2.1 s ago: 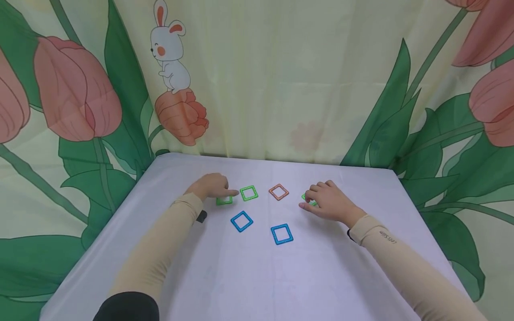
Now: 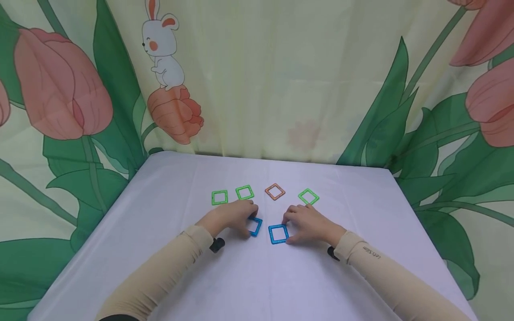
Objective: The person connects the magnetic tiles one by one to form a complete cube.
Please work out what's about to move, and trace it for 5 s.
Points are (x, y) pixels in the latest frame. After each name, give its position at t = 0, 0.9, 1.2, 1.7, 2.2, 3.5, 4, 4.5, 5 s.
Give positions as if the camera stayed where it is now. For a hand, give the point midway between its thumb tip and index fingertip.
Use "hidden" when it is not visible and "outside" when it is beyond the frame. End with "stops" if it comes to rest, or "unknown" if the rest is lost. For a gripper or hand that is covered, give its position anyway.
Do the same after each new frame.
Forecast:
blue square magnetic tile: (254, 226) (256, 224) (258, 225) (261, 226) stops
left hand: (257, 227) (260, 227) (262, 228) (266, 229) stops
right hand: (286, 235) (286, 235) (285, 235) (284, 235) (284, 235) (301, 205) (311, 207) (312, 206) (317, 200)

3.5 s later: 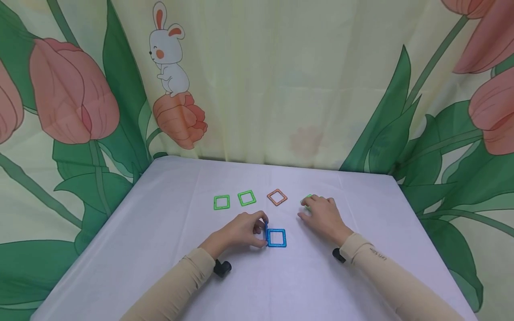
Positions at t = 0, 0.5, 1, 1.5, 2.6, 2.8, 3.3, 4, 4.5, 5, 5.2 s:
green square magnetic tile: (308, 202) (309, 203) (308, 203) (309, 201) (287, 211) (284, 212) (279, 215) (276, 220) stops
right hand: (303, 211) (313, 213) (314, 211) (319, 206) (298, 210) (296, 211) (290, 215) (286, 219) (285, 223) stops

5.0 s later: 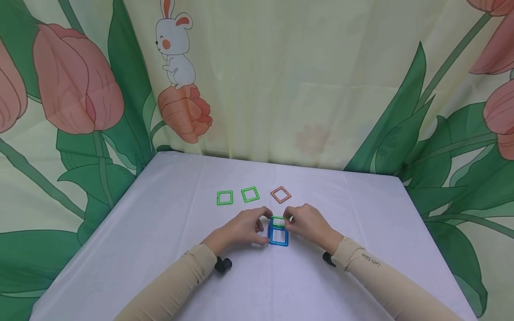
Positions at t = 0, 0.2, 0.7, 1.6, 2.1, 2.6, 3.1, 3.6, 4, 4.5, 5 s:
blue square magnetic tile: (270, 232) (270, 231) (270, 231) (277, 236) (281, 238) stops
left hand: (274, 230) (275, 230) (276, 231) (274, 229) (274, 233) (275, 238) stops
right hand: (288, 222) (288, 223) (288, 222) (284, 218) (280, 217) (285, 205) (288, 198) (289, 199) (288, 199) (288, 195) (288, 189)

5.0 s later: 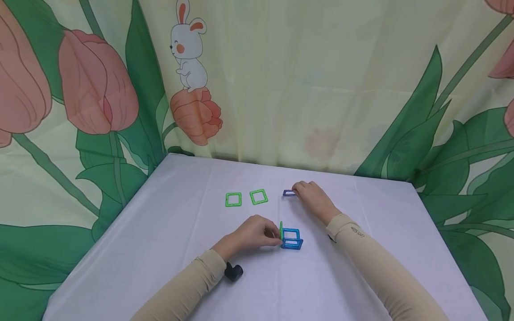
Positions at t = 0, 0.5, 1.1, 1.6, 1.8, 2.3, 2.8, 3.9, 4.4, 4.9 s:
orange and blue square magnetic tile: (290, 193) (290, 197) (289, 200) (290, 206) (290, 207) (289, 210) (291, 215) (290, 223) stops
left hand: (284, 245) (284, 244) (285, 244) (284, 244) (285, 244) (285, 244) (285, 244) (286, 244) (284, 243) (285, 225)
right hand: (297, 192) (297, 193) (295, 197) (295, 202) (295, 204) (296, 207) (297, 213) (297, 220) stops

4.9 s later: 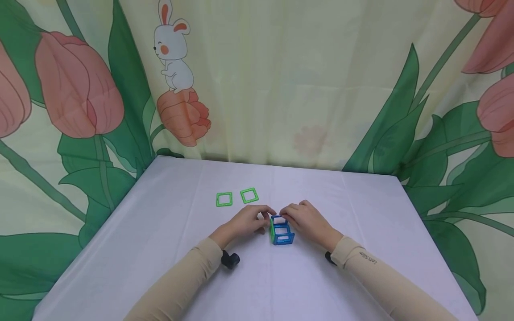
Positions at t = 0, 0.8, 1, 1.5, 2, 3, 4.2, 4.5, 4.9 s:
green square magnetic tile: (272, 231) (274, 236) (275, 238) (276, 244) stops
orange and blue square magnetic tile: (279, 220) (276, 223) (275, 224) (268, 227) stops
green square magnetic tile: (249, 195) (249, 195) (249, 195) (249, 195) (249, 195) (264, 199) (282, 198) (286, 204) (288, 210)
left hand: (275, 222) (272, 229) (272, 232) (270, 239) stops
right hand: (285, 218) (287, 211) (287, 210) (286, 210) (279, 203) (271, 204) (286, 205) (290, 210) (292, 216)

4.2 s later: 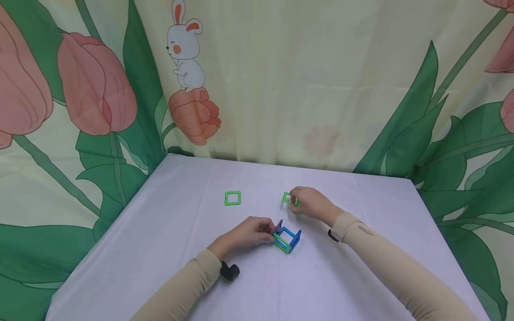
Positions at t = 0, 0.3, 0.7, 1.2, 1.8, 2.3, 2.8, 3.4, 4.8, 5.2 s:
green square magnetic tile: (291, 199) (295, 204) (297, 211) (294, 222) (291, 226) stops
green square magnetic tile: (233, 198) (233, 198) (233, 198) (233, 198) (233, 198) (233, 198) (233, 198) (233, 198) (236, 199) (258, 208)
left hand: (278, 239) (278, 239) (278, 238) (278, 238) (278, 238) (279, 235) (279, 233) (272, 226) (236, 201) (257, 211)
right hand: (295, 206) (299, 211) (301, 217) (300, 224) stops

